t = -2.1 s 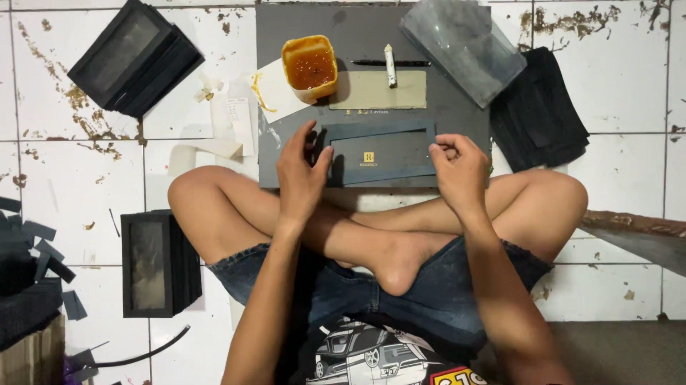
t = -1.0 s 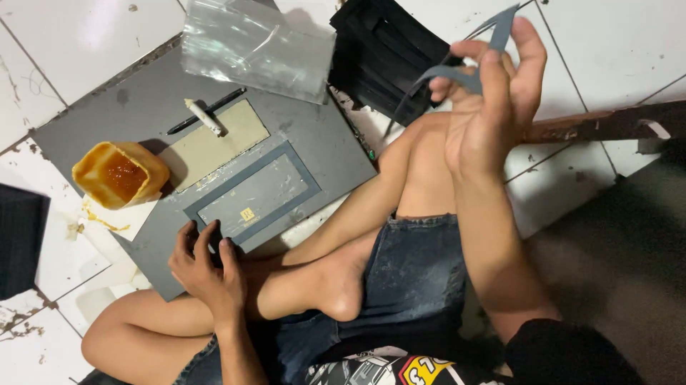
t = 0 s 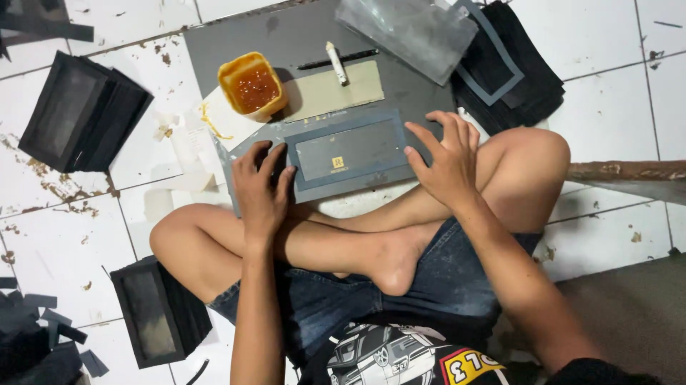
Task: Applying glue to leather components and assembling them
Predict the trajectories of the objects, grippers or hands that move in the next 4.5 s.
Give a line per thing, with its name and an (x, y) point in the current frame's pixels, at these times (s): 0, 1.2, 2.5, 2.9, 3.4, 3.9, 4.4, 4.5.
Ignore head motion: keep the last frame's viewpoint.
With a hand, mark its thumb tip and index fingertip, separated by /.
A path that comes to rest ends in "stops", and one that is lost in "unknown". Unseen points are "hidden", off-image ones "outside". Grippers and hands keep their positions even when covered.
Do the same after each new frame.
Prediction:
white glue applicator stick: (337, 63) (322, 75) (282, 85) (376, 115) (449, 118) (419, 99) (378, 108) (373, 110)
left hand: (295, 168)/(285, 146) (173, 129)/(163, 118) (187, 118)/(179, 105) (200, 124)/(175, 108) (261, 141)/(262, 135) (291, 161)/(284, 137) stops
right hand: (407, 149)/(407, 126) (324, 85)/(329, 64) (281, 74)/(279, 69) (385, 100)/(371, 111) (460, 115)/(452, 113) (425, 95)/(425, 91) (380, 103)/(378, 103) (375, 104)/(373, 104)

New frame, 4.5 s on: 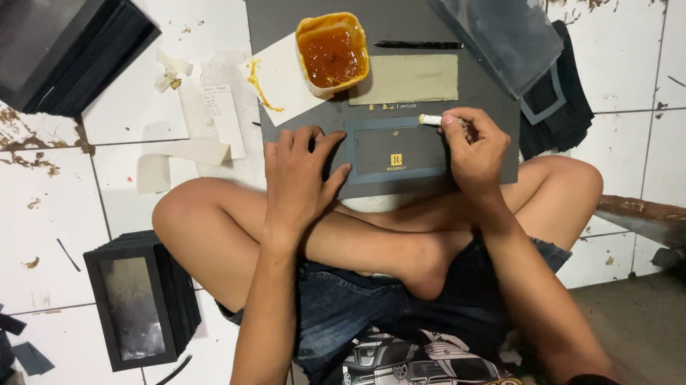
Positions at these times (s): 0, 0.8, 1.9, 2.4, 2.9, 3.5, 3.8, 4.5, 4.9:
white glue applicator stick: (439, 121) (368, 128) (378, 149) (351, 149) (356, 153) (362, 188) (363, 190) (337, 58) (361, 73)
left hand: (348, 166)/(343, 135) (347, 171)/(335, 140) (334, 128)/(324, 121) (342, 128)/(325, 121) (337, 124)/(320, 113) (338, 124)/(321, 114) (337, 122)/(320, 117) (327, 133)/(327, 124) (323, 134)/(327, 124)
right hand: (447, 116)/(445, 116) (372, 124)/(369, 125) (384, 150)/(383, 144) (343, 146)/(345, 142) (360, 155)/(358, 150) (362, 192)/(360, 187) (364, 193)/(363, 188) (342, 50)/(341, 49) (363, 65)/(364, 62)

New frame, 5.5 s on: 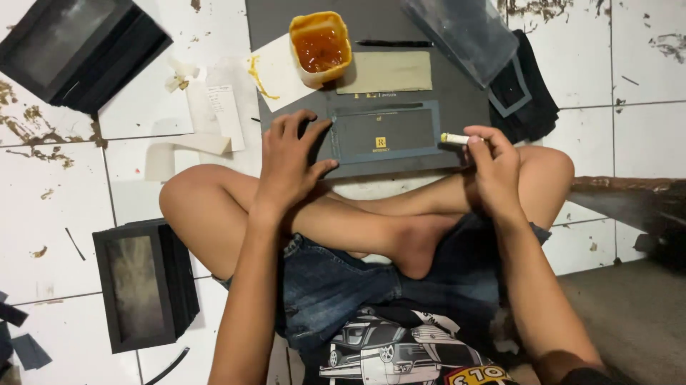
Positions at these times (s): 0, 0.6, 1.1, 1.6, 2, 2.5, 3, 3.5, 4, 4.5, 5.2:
white glue applicator stick: (460, 140) (445, 152) (408, 157) (368, 160) (357, 164) (352, 161) (365, 162) (472, 147) (442, 98) (320, 40) (440, 95)
left hand: (335, 164)/(330, 124) (339, 164)/(335, 128) (338, 167)/(333, 130) (335, 168)/(330, 131) (335, 169)/(330, 132) (335, 168)/(331, 131) (335, 170)/(331, 130) (343, 166)/(338, 128) (335, 147)/(332, 123) (323, 140)/(324, 118) (312, 136)/(326, 123)
right hand: (471, 140)/(464, 133) (447, 155)/(446, 148) (411, 161)/(407, 154) (369, 162)/(365, 157) (355, 164)/(352, 160) (353, 163)/(348, 159) (367, 166)/(364, 161) (470, 148)/(472, 140) (453, 102)/(450, 93) (317, 36)/(317, 32) (457, 88)/(451, 82)

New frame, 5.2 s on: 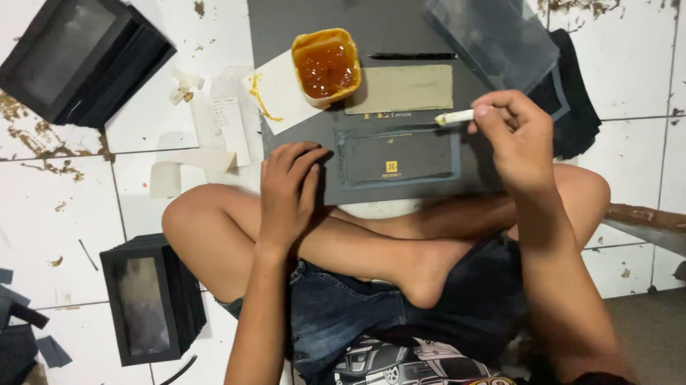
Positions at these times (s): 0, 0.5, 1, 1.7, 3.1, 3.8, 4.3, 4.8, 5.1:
white glue applicator stick: (459, 117) (473, 141) (468, 156) (467, 152) (312, 73) (439, 106) (441, 133) (455, 137) (457, 139)
left hand: (315, 164)/(329, 151) (451, 119)/(446, 114) (441, 121)/(439, 118) (439, 115)/(441, 113) (291, 154)/(291, 153) (296, 150)/(299, 152) (332, 160)/(330, 144) stops
right hand: (478, 110)/(471, 103) (477, 139)/(478, 136) (467, 157)/(469, 157) (470, 152)/(471, 151) (310, 69)/(310, 63) (450, 107)/(446, 105) (444, 132)/(443, 128) (457, 137)/(455, 137) (460, 141)/(458, 139)

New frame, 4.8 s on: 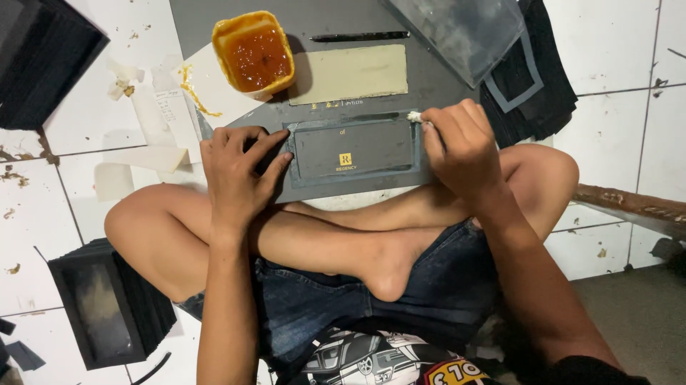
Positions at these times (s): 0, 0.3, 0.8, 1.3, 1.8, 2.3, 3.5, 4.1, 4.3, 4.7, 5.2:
white glue applicator stick: (422, 118) (425, 120) (503, 109) (482, 111) (483, 116) (478, 102) (360, 35) stops
clear plastic window sheet: hidden hidden hidden hidden hidden hidden (446, 13) (503, 115) (439, 198) (386, 186) (393, 139)
left hand: (290, 151)/(288, 135) (291, 151)/(286, 134) (286, 147)/(280, 129) (293, 148)/(286, 130) (298, 148)/(284, 133) (259, 136)/(265, 137) (361, 151)/(369, 145) (355, 195)/(365, 173) (369, 210)/(394, 182) (336, 201)/(348, 175) (318, 136)/(330, 119)
right hand: (424, 118)/(422, 118) (428, 122)/(424, 121) (508, 128)/(517, 125) (485, 128)/(496, 122) (475, 127)/(492, 114) (471, 119)/(486, 100) (519, 46)/(535, 26) (565, 142)/(564, 127) (509, 209)/(510, 195) (453, 156)/(447, 142) (480, 116)/(476, 107)

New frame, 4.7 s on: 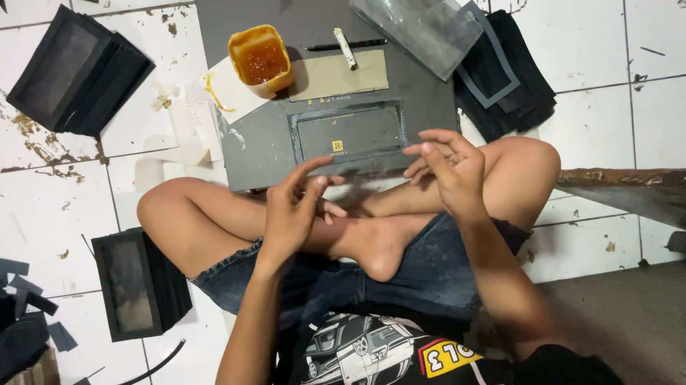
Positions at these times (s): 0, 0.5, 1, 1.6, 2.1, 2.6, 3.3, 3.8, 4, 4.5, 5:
clear plastic window sheet: (370, 173) (376, 139) (373, 137) (359, 139) (350, 141) (347, 142) (350, 137) stops
left hand: (321, 180)/(331, 159) (309, 130)/(320, 117) (312, 132)/(321, 117) (314, 132)/(322, 119) (303, 135)/(305, 119) (285, 146)/(282, 128) (291, 160)/(286, 138) (278, 155)/(278, 135) (276, 139)/(279, 124) (267, 113)/(261, 110) (265, 114)/(258, 111)
right hand: (428, 145)/(424, 135) (455, 112)/(452, 106) (446, 113)/(443, 106) (407, 130)/(404, 113) (400, 138)/(398, 116) (397, 139)/(396, 117) (395, 139)/(394, 118) (393, 139)/(396, 115) (392, 138)/(400, 115) (309, 158)/(303, 145) (295, 197)/(286, 191)

